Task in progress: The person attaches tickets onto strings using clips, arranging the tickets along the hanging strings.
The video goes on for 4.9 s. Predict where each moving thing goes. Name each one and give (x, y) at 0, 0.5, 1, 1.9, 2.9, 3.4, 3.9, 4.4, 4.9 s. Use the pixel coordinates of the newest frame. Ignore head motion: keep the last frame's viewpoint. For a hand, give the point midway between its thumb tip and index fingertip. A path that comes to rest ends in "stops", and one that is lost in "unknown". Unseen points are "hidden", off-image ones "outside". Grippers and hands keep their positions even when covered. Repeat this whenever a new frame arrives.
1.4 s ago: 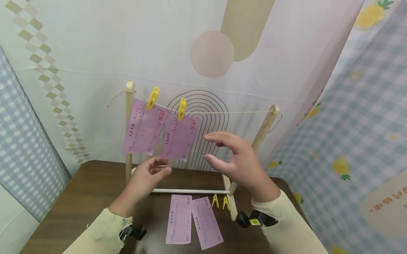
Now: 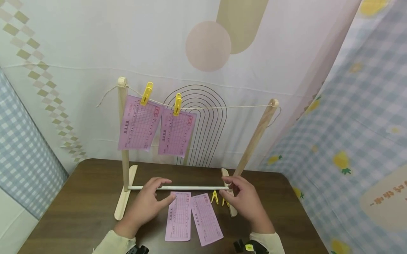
pink paper ticket: (179, 216) (179, 216) (179, 216) (179, 216) (171, 218) (171, 218) (174, 214) (176, 213) (180, 207)
left hand: (175, 189) (176, 195) (174, 197) (175, 202) (172, 205) (172, 198) (175, 203) (175, 204) (179, 199)
right hand: (222, 186) (224, 190) (226, 195) (224, 198) (224, 203) (224, 205) (225, 205) (228, 201) (230, 198)

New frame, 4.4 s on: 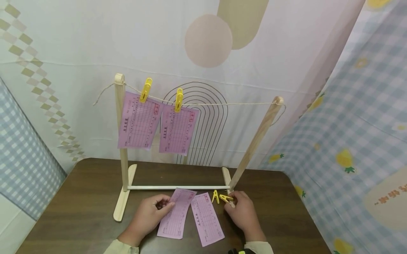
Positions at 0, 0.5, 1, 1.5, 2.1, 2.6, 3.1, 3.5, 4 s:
pink paper ticket: (176, 213) (181, 207) (183, 199) (187, 196) (191, 191) (194, 178) (197, 166) (199, 160) (203, 153)
yellow clothespin: (226, 198) (228, 198) (227, 198) (225, 191) (225, 182) (226, 168) (227, 158) (230, 145) (235, 133)
left hand: (175, 204) (179, 199) (181, 194) (185, 193) (187, 187) (189, 174) (191, 163) (193, 155) (196, 149)
right hand: (229, 201) (231, 198) (229, 195) (228, 190) (228, 181) (230, 168) (233, 159) (235, 146) (240, 133)

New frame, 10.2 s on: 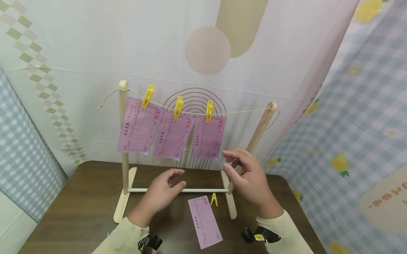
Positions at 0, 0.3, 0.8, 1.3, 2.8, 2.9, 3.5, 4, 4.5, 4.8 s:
pink paper ticket: (205, 222) (205, 222) (205, 222) (205, 222) (202, 224) (201, 224) (192, 226) (195, 225) (201, 216) (200, 211)
left hand: (186, 177) (188, 183) (192, 194) (194, 197) (194, 208) (194, 208) (194, 209) (195, 202) (196, 202) (197, 195)
right hand: (225, 160) (225, 169) (219, 183) (217, 190) (213, 205) (213, 205) (216, 204) (217, 199) (219, 198) (221, 199)

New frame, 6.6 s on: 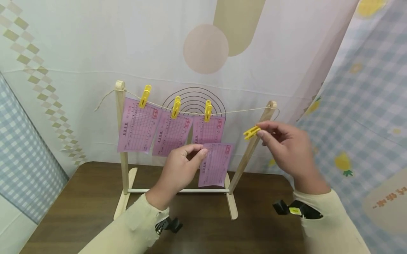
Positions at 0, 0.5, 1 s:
pink paper ticket: (216, 164) (225, 159) (232, 153)
yellow clothespin: (252, 133) (253, 106) (248, 108)
left hand: (209, 150) (221, 143) (228, 136)
right hand: (259, 129) (260, 102) (252, 102)

